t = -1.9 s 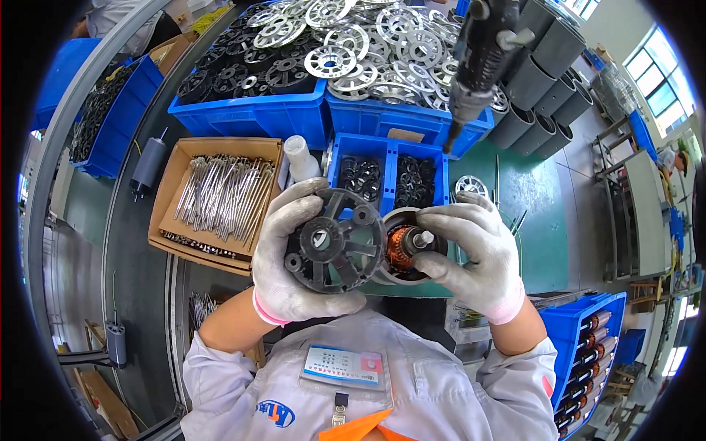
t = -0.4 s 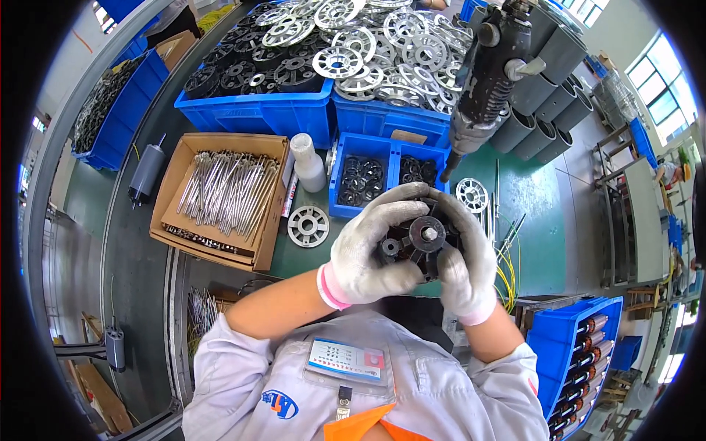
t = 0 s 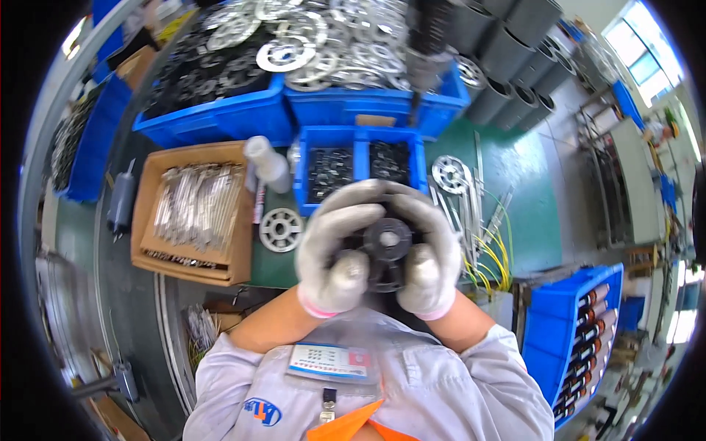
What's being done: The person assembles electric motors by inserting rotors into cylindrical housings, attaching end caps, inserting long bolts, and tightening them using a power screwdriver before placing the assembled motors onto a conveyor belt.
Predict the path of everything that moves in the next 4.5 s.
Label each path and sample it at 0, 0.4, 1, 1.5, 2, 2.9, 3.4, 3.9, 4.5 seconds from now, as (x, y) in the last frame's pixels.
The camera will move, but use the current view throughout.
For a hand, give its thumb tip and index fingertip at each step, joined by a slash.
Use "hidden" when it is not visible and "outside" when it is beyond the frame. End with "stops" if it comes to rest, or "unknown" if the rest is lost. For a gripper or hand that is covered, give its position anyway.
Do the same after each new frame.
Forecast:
black spoked end cap: (384, 243) (376, 243) (391, 236) (391, 236) (391, 236) (391, 236) (382, 302) (382, 318) (383, 314)
grey motor housing with rotor inside: (382, 255) (376, 254) (368, 252) (368, 252) (368, 252) (368, 252) (383, 254) (384, 267) (389, 264)
long steel bolt: hidden hidden hidden hidden (228, 225) (397, 180) (377, 270) (377, 295) (385, 293)
long bolt with yellow wire: hidden hidden hidden (603, 184) (522, 255) (391, 287) hidden hidden hidden
left hand: (358, 268)/(371, 205) (352, 272)/(360, 205) (247, 189)/(244, 174) (216, 187)/(213, 187) (228, 248)/(238, 200) (379, 208)/(387, 177) (395, 354)/(352, 233) (391, 355)/(330, 262) (400, 344)/(321, 256)
right hand: (415, 250)/(395, 200) (403, 245)/(387, 196) (484, 155)/(479, 148) (610, 179)/(615, 159) (551, 260)/(515, 239) (438, 283)/(434, 245) (407, 363)/(406, 348) (456, 411)/(418, 380) (444, 415)/(413, 386)

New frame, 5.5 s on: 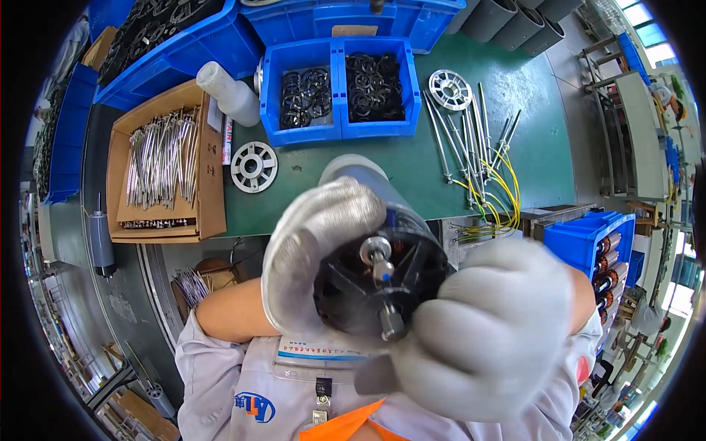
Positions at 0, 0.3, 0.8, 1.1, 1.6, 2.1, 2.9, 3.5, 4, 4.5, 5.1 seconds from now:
black spoked end cap: (381, 284) (351, 295) (345, 278) (369, 221) (357, 148) (362, 158) (360, 153) (349, 108) (345, 77) (344, 69) (346, 67)
grey motor housing with rotor inside: (381, 204) (374, 196) (367, 184) hidden hidden hidden hidden hidden (345, 175) (347, 172) (347, 169)
long steel bolt: (378, 259) (376, 235) (372, 193) (369, 169) (351, 96) (357, 101) (355, 98) (348, 59) (345, 37) (348, 28) (346, 29)
long bolt with yellow wire: hidden hidden hidden (384, 282) (383, 197) (389, 203) (392, 203) (383, 142) (377, 103) (375, 91) (374, 89)
hanging power screwdriver: outside outside outside outside outside outside outside outside outside outside (412, 12)
left hand: (410, 280)/(301, 201) (392, 292)/(323, 241) (389, 299)/(357, 216) (410, 275)/(304, 120) (403, 217)/(297, 69) (409, 216)/(306, 70) (412, 218)/(307, 64) (400, 172)/(294, 34) (400, 135)/(304, 23) (398, 118)/(303, 15) (399, 108)/(315, 8)
right hand: (413, 355)/(403, 341) (396, 304)/(370, 277) (392, 287)/(371, 265) (433, 14)/outside outside unknown

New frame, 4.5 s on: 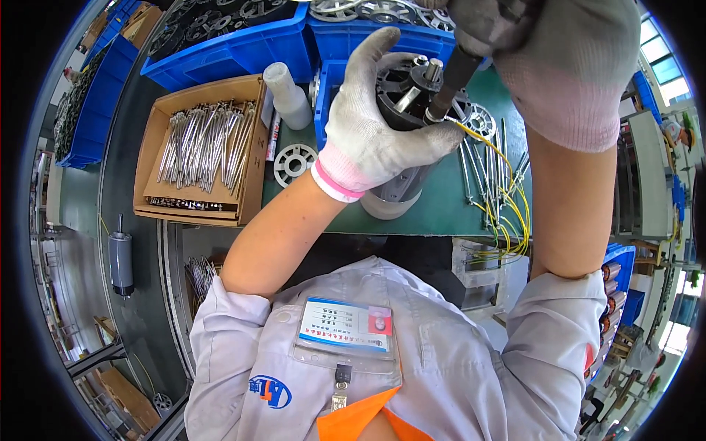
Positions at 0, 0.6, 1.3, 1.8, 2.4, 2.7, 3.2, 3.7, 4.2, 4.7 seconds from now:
black spoked end cap: (415, 94) (420, 92) (404, 69) (413, 61) (422, 53) (432, 156) (428, 164) (425, 162) (423, 160) (406, 163)
grey motor housing with rotor inside: (399, 180) (403, 177) (397, 152) (402, 145) (405, 148) hidden hidden hidden hidden hidden
long steel bolt: (420, 61) (423, 62) hidden hidden hidden (431, 108) (424, 116) (422, 119) (420, 118) hidden
long bolt with yellow wire: (434, 116) (436, 115) (428, 77) (439, 73) (449, 70) (445, 190) (438, 202) (434, 200) (432, 196) (430, 191)
hanging power screwdriver: (491, 22) (461, 72) hidden hidden (455, 35) outside outside outside outside (619, 24)
left hand: (451, 140)/(380, 39) (453, 133)/(401, 39) (460, 129)/(419, 36) (467, 67)/(434, 28) (476, 88)/(415, 27) (453, 205)/(405, 87) (449, 218)/(403, 95) (442, 225)/(396, 97) (443, 214)/(398, 103) (443, 210)/(399, 107)
right hand: outside (458, 6)/outside (439, 95)/(417, 46) (436, 100)/(414, 75) outside unknown

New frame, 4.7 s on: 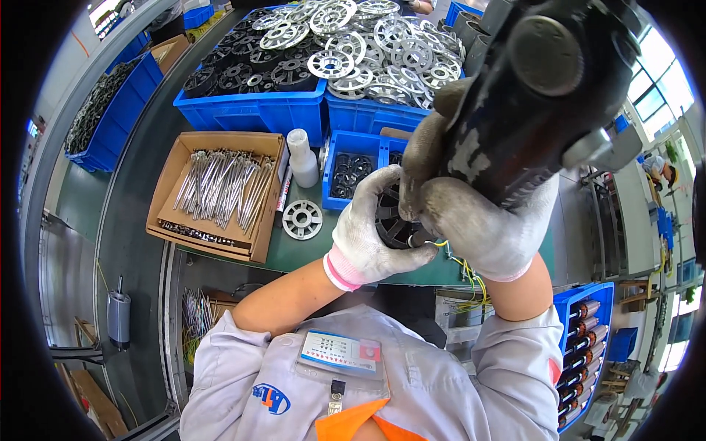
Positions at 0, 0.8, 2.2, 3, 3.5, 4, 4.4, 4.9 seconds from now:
black spoked end cap: (397, 218) (419, 205) (131, 121) hidden hidden hidden hidden hidden
long bolt with yellow wire: (415, 240) (429, 229) hidden hidden hidden hidden hidden hidden
hanging power screwdriver: (529, 110) (529, 126) (469, 109) stops
silver spoked end cap: (455, 188) (455, 188) (455, 188) (454, 189) (390, 248) (390, 255) stops
left hand: (425, 256)/(393, 175) (438, 245)/(400, 161) (144, 112)/(123, 129) (293, 222)/(296, 206) (357, 192)/(357, 181) (345, 170)/(344, 172) (383, 185)/(379, 190) (369, 220)/(372, 214)
right hand: (418, 194)/(437, 59) (489, 150)/(504, 71) (352, 238)/(348, 228) (458, 197)/(461, 182) (406, 272)/(394, 253) (577, 275)/(583, 271) (481, 239)/(488, 239) (591, 282)/(585, 281)

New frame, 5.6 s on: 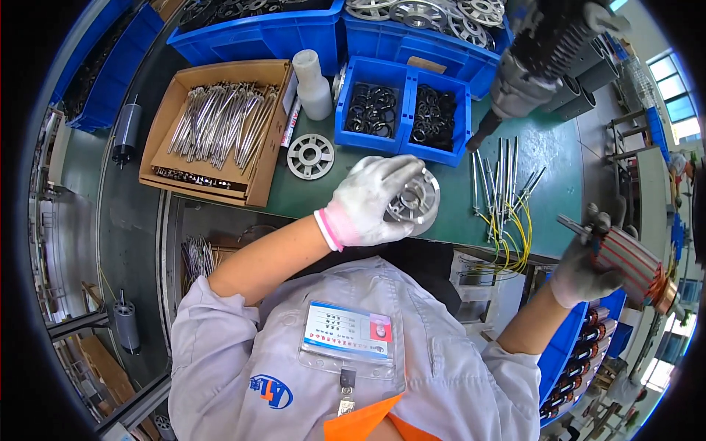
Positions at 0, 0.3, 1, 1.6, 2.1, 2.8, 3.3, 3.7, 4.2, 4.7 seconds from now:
silver spoked end cap: (411, 198) (408, 198) (409, 204) (405, 205) (401, 201) (399, 209) hidden hidden hidden hidden
copper-wound rotor: (623, 262) (573, 269) (491, 197) (470, 194) (445, 188) (427, 199) hidden hidden hidden hidden
white plastic guide sleeve: (312, 85) (312, 85) (312, 85) (312, 85) (312, 85) (468, 130) (411, 182) (401, 215) (426, 185) (545, 151)
grey cylindrical motor housing: hidden hidden hidden hidden hidden hidden (602, 19) (592, 18) hidden (612, 173)
left hand: (405, 233)/(424, 177) (415, 229)/(413, 167) (426, 235)/(398, 161) (426, 233)/(399, 162) (420, 231)/(392, 156) (436, 142)/(428, 32) (427, 236)/(428, 168) (414, 255)/(427, 184) (418, 239)/(423, 167) (508, 249)/(592, 83)
right hand: (622, 281)/(628, 213) (528, 323)/(550, 195) (421, 235)/(439, 155) (417, 241)/(442, 166) (410, 209)/(440, 156) (385, 216)/(434, 144) (526, 94)/(540, 79) (579, 11)/(599, 17) unknown

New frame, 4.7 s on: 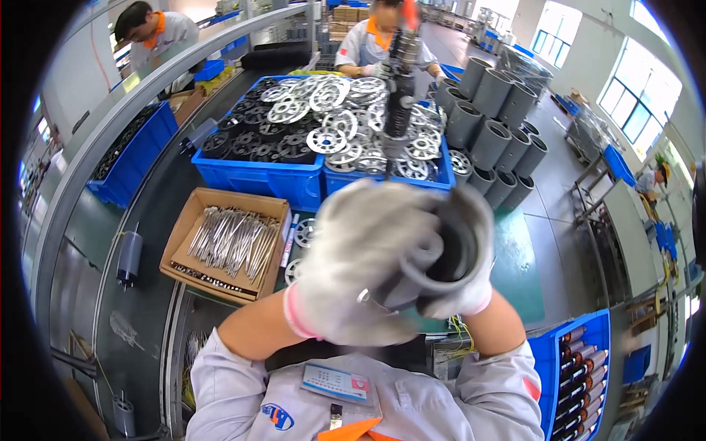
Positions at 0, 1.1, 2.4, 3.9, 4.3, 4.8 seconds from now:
white plastic guide sleeve: (421, 251) (271, 208) (261, 222) stops
grey cylindrical motor housing: (443, 251) (386, 284) (383, 295) stops
black spoked end cap: hidden hidden hidden (292, 145) (290, 178) (338, 263)
left hand: (413, 306)/(425, 214) (308, 242)/(291, 200) (371, 328)/(375, 298) (308, 158)/(288, 131) (307, 198)/(277, 156) (349, 310)/(328, 227)
right hand: (408, 320)/(455, 182) (375, 347)/(401, 265) (365, 337)/(400, 270) (412, 248)/(413, 244) (417, 291)/(410, 274) (396, 308)/(398, 271)

